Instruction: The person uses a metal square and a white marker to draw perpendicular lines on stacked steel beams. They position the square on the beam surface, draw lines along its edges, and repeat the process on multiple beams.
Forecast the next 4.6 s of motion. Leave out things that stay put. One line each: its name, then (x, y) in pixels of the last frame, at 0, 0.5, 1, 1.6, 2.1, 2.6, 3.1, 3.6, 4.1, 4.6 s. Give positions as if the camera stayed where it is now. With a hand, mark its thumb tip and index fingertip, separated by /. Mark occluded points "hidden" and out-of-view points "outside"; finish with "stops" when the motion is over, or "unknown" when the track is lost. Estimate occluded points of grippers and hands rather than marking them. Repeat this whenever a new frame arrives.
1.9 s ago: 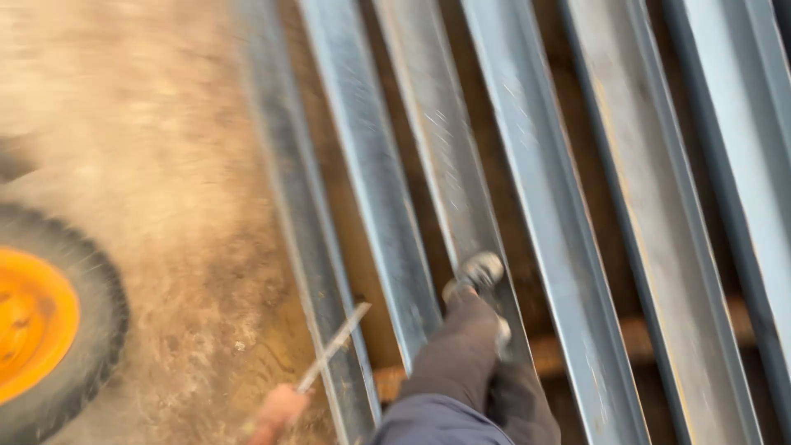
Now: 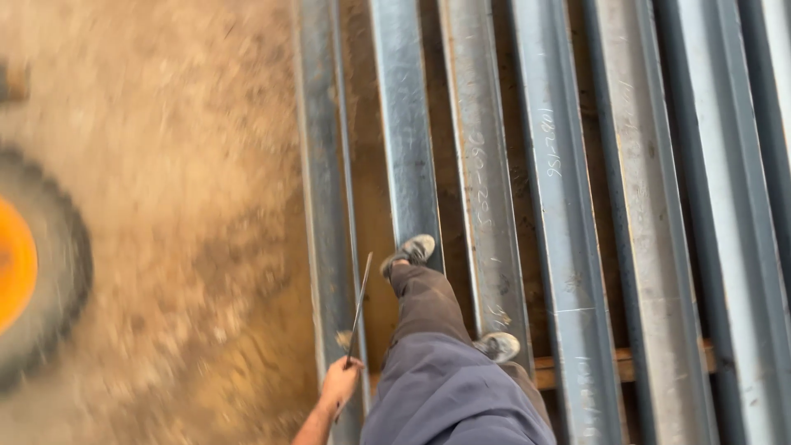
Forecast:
large steel try square: (357, 319) (275, 181) (385, 157) (412, 122) (506, 154) (505, 186) (481, 240) (478, 264) hidden hidden
small dark try square marked KAMAL: hidden (534, 425) outside (487, 408) (487, 337) (500, 330) stops
left hand: (357, 367)/(361, 367) (284, 209)/(278, 218) (374, 191)/(360, 195) (401, 158)/(388, 159) (490, 176)/(480, 175) (500, 207)/(494, 209) (478, 237)/(479, 238) (473, 253)/(473, 252) (474, 289)/(474, 289) (473, 293)/(474, 295)

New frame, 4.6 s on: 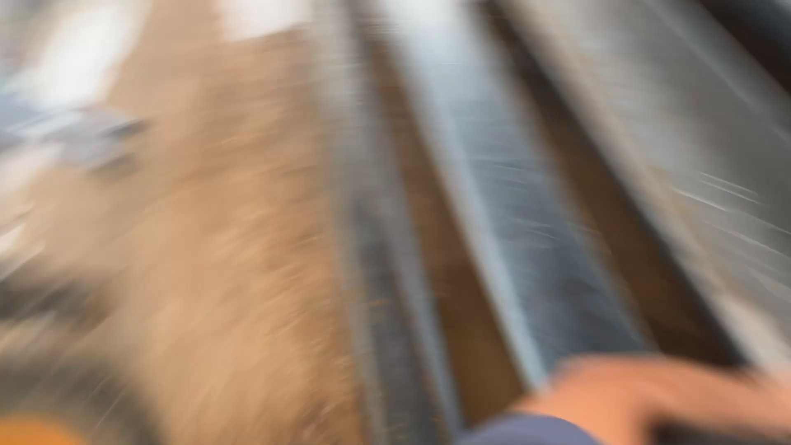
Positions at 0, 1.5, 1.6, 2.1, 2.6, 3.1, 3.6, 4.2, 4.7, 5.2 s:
white chalk marker stick: hidden hidden hidden hidden hidden hidden hidden (581, 206) (564, 208) (568, 211)
left hand: (641, 278)/(641, 273) (461, 203)/(461, 195) (461, 201)/(461, 195) (459, 200)/(459, 195) (459, 200)/(458, 195) (459, 200)/(459, 195) (469, 197)/(465, 194) stops
right hand: (718, 366)/(728, 345) (530, 222)/(535, 209) (530, 222)/(536, 208) (530, 221)/(537, 210) (532, 225)/(538, 210) (532, 224)/(538, 210) (546, 206)/(551, 196) (558, 203)/(579, 210) (543, 212)/(570, 215) (545, 212)/(572, 213)

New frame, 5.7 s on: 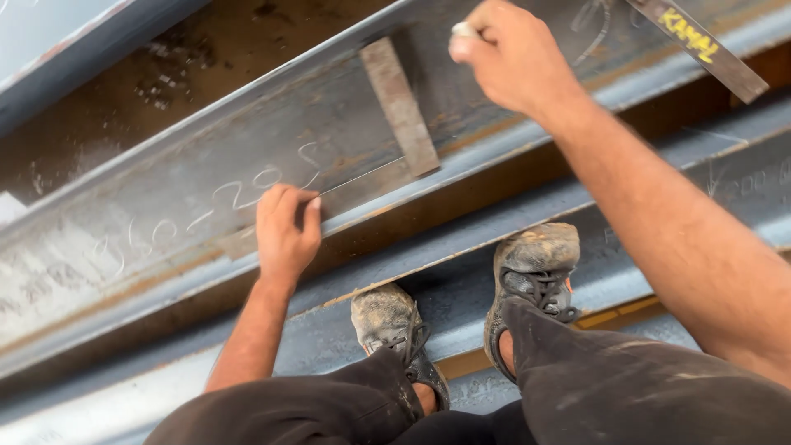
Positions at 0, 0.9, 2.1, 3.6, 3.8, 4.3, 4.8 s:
large steel try square: (365, 188) (363, 189) (363, 190) (358, 193) (360, 194) (312, 312) (401, 220)
white chalk marker stick: (463, 31) (440, 75) hidden (447, 146) (470, 116) (518, 226) (520, 250)
left hand: (316, 202)/(314, 199) (314, 202)/(313, 198) (313, 202)/(311, 199) (311, 203)/(308, 201) (323, 205)/(307, 202) (219, 339)/(194, 314) (323, 223)/(297, 207)
right hand: (453, 49)/(465, 40) (450, 91)/(444, 86) (443, 160)/(456, 166) (461, 148)/(463, 150) (492, 122)/(490, 119) (465, 233)/(457, 217) (466, 257)/(457, 230)

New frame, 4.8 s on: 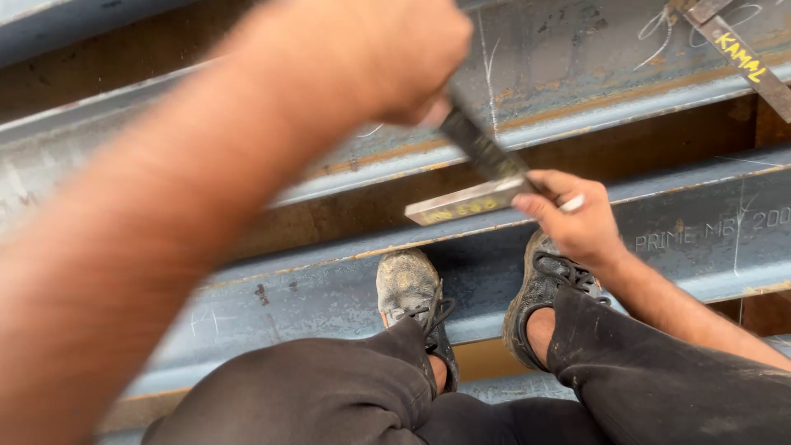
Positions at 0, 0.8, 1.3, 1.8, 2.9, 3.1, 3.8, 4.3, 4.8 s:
large steel try square: (476, 142) (490, 89) (483, 72) (477, 74) (470, 74) (470, 76) (469, 76) (470, 76) (474, 83)
small dark try square marked KAMAL: (727, 42) (727, 42) (727, 33) (727, 16) (544, 44) (542, 45) (545, 43) (547, 43) (551, 38)
white chalk marker stick: (572, 204) (538, 171) (763, 37) outside (520, 81) (519, 80) (517, 82) (516, 81) (553, 65)
left hand: (421, 107)/(400, 88) (426, 180)/(434, 145) (421, 185)/(428, 155) (416, 186)/(423, 153) stops
right hand: (518, 205)/(511, 182) (500, 167)/(495, 170) (715, 60)/(774, 26) (714, 22)/(696, 23) (526, 64)/(513, 52) (518, 65)/(511, 56) (522, 68)/(511, 53) (521, 70)/(510, 53) (555, 67)/(544, 49)

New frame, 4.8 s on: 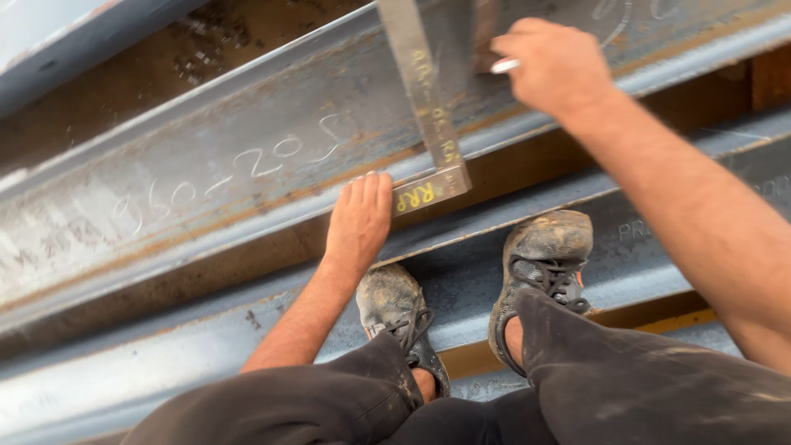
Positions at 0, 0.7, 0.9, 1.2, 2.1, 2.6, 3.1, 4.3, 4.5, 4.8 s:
large steel try square: (426, 93) (436, 99) (436, 98) (435, 96) (437, 98) (431, 85) (432, 88) (319, 105) (313, 110) (306, 121)
small dark try square marked KAMAL: (488, 47) (484, 66) (484, 66) (484, 66) (484, 66) (484, 66) (484, 66) (484, 66) (479, 70) (515, 192)
white chalk marker stick: (506, 66) (478, 160) (476, 165) (488, 163) (480, 173) outside outside hidden hidden (602, 153)
left hand: (381, 201)/(381, 171) (383, 200)/(385, 171) (384, 199)/(385, 170) (384, 200)/(385, 171) (384, 201)/(384, 171) (383, 206)/(384, 173) (382, 206)/(382, 173) (228, 192)/(239, 181) (225, 198)/(239, 183) (243, 210)/(252, 182)
right hand: (508, 67)/(493, 49) (484, 170)/(478, 151) (480, 177)/(473, 157) (502, 174)/(494, 162) (481, 184)/(475, 166) outside (442, 9)/outside (521, 63)/(544, 34) (510, 76)/(532, 36) (528, 158)/(550, 122)

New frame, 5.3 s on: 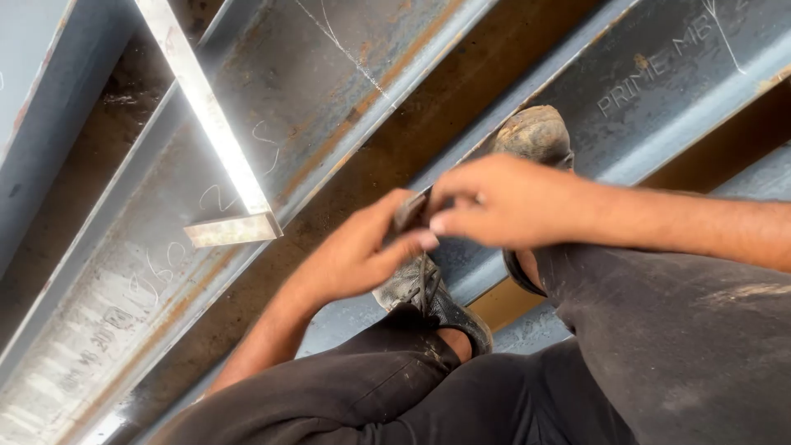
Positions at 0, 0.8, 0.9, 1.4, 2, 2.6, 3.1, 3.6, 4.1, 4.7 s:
small dark try square marked KAMAL: (412, 213) (398, 138) (406, 122) (409, 117) (405, 116) (361, 119) (330, 122) (345, 118) (329, 127) (334, 133)
white chalk marker stick: (480, 198) (491, 159) (486, 160) (447, 158) (439, 156) (417, 118) (413, 114) (432, 120) (411, 114) (414, 112)
left hand: (425, 234)/(423, 209) (380, 162)/(374, 139) (385, 144)/(380, 121) (386, 137)/(379, 120) (388, 134)/(378, 122) (379, 141)/(371, 123) stops
right hand: (440, 224)/(438, 211) (478, 145)/(468, 150) (475, 146)/(469, 150) (466, 159)/(455, 159) (454, 158)/(438, 160) (420, 119)/(415, 126) (411, 117)/(403, 120) (445, 125)/(431, 123) (412, 125)/(406, 127) (414, 121)/(406, 124)

